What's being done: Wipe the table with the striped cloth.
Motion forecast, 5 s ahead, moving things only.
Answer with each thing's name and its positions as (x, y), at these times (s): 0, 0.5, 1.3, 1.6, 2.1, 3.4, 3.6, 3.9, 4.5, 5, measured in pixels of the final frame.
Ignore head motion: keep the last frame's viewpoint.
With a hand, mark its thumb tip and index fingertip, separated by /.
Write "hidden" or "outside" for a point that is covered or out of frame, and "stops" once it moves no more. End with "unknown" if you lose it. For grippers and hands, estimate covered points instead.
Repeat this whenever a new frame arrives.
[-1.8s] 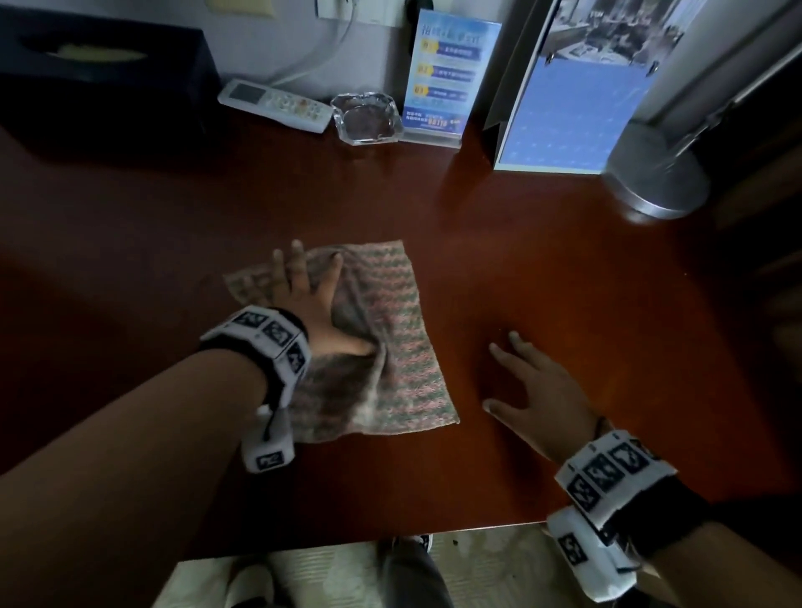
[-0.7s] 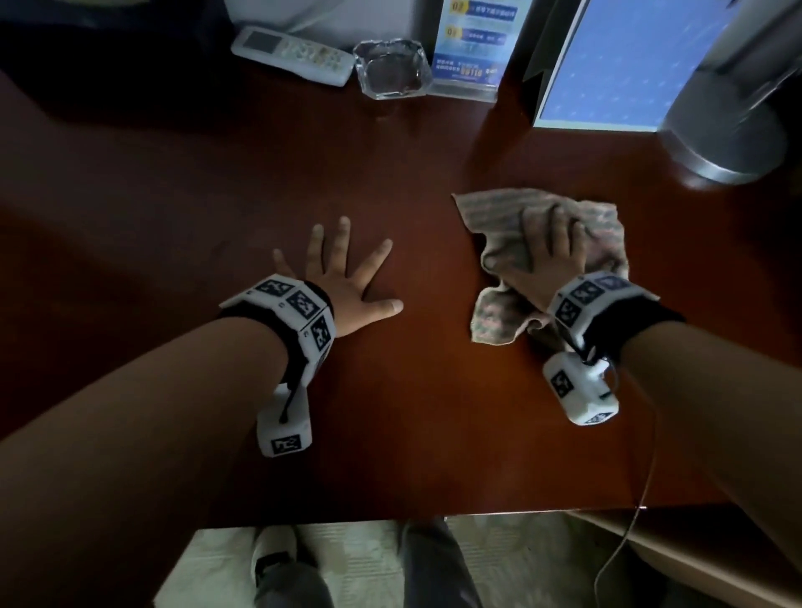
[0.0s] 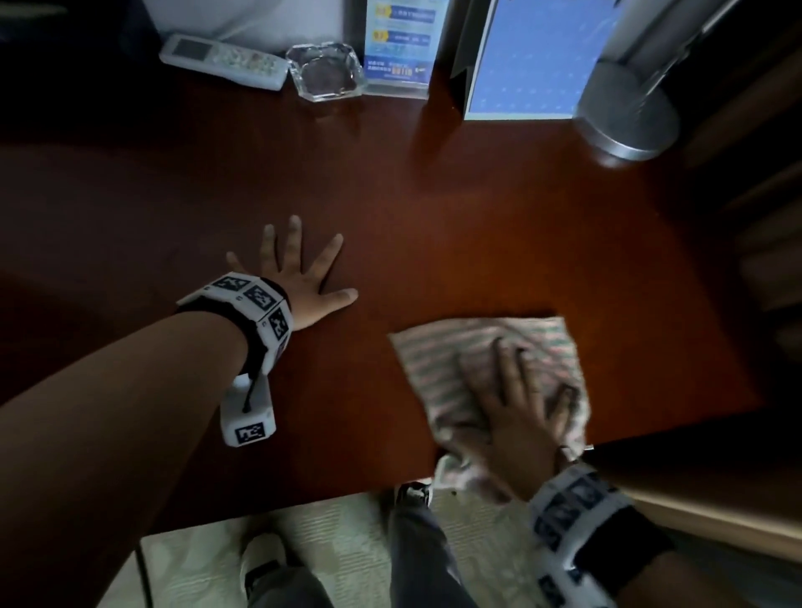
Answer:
striped cloth: (495, 395) (374, 411) (486, 401) (401, 412) (484, 364) (430, 192) (429, 177) (432, 183) (484, 215) (508, 228)
left hand: (359, 292)/(339, 237) (360, 292)/(340, 238) (360, 292)/(339, 237) (361, 292)/(339, 236) (388, 264)/(354, 209) (403, 305)/(358, 205) stops
right hand: (432, 432)/(452, 356) (295, 484)/(326, 383) (405, 425)/(453, 351) (328, 475)/(356, 383) (408, 381)/(453, 305) (369, 174)/(398, 140) (387, 160)/(402, 130) (397, 200)/(376, 151) (440, 241)/(451, 190) (455, 222)/(469, 174)

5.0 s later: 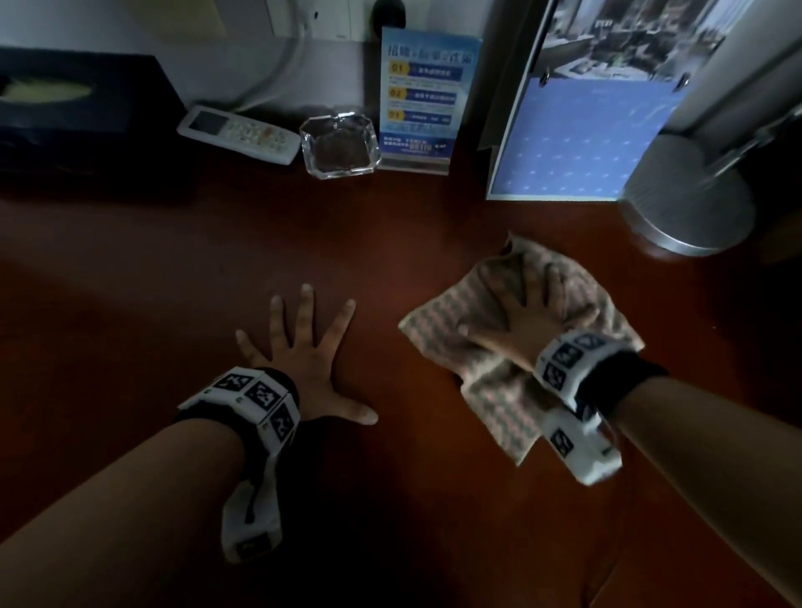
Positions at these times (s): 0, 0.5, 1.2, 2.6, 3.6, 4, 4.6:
striped cloth: (520, 336) (516, 345) (562, 561) (565, 308) (632, 342) (700, 390) (553, 320)
left hand: (381, 425)/(353, 301) (381, 424)/(355, 301) (475, 399)/(457, 303) (487, 409)/(462, 316) (493, 411)/(464, 315) (494, 410)/(466, 314) (500, 404)/(459, 319)
right hand: (457, 323)/(483, 265) (446, 369)/(475, 306) outside/(512, 508) (509, 293)/(542, 242) (573, 316)/(611, 271) (622, 375)/(665, 338) (486, 310)/(510, 263)

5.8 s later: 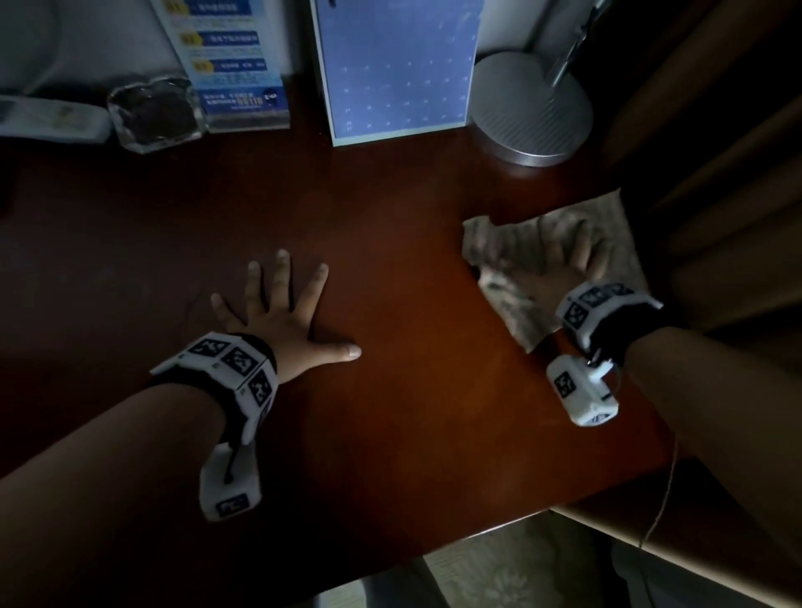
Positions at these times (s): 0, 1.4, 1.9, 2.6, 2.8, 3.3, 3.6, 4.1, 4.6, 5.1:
striped cloth: (558, 266) (576, 425) (532, 480) (614, 391) (539, 368) (577, 298) (611, 351) (490, 465) (643, 412) (566, 445)
left hand: (365, 354)/(324, 265) (403, 450)/(367, 320) (402, 449)/(366, 321) (405, 448)/(366, 318) (405, 446)/(368, 317) (402, 447)/(368, 318) (402, 445)/(368, 317) (400, 443)/(367, 319) (401, 449)/(367, 320) (405, 440)/(377, 320)
right hand: (491, 260)/(535, 229) (516, 407)/(571, 355) (483, 522)/(526, 426) (543, 359)/(599, 319) (466, 349)/(511, 294) (525, 274)/(568, 229) (551, 332)/(606, 287) (417, 498)/(462, 406) (595, 399)/(649, 348) (517, 422)/(588, 394)

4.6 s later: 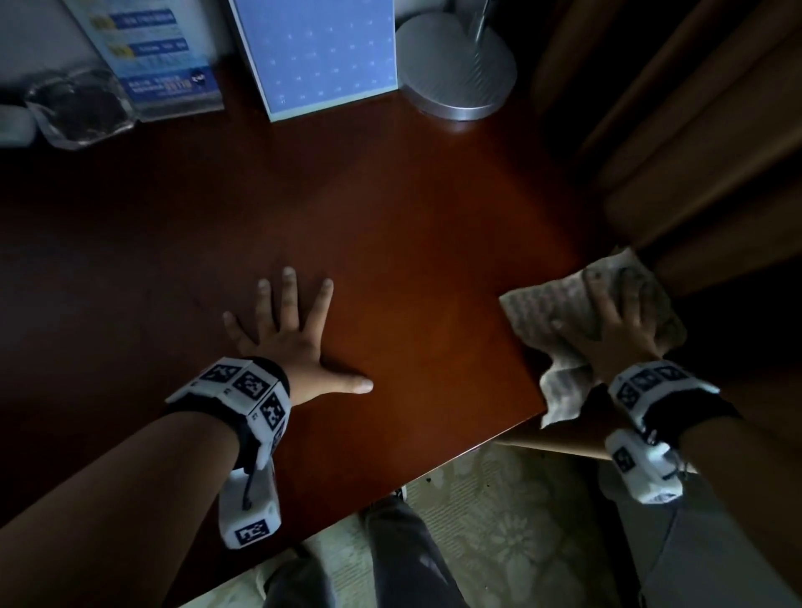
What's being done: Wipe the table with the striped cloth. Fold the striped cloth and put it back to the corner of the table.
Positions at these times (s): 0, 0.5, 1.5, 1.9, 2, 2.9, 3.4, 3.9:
striped cloth: (591, 326) (529, 367) (199, 377) (281, 396) (291, 417) outside hidden outside
left hand: (377, 391)/(329, 280) (380, 382)/(336, 275) (236, 388)/(207, 315) (333, 414)/(310, 341) (317, 469)/(309, 394) outside unknown
right hand: (548, 321)/(591, 270) (482, 354)/(542, 319) (490, 387)/(491, 354) (405, 452)/(393, 394) (365, 517)/(352, 426) outside unknown

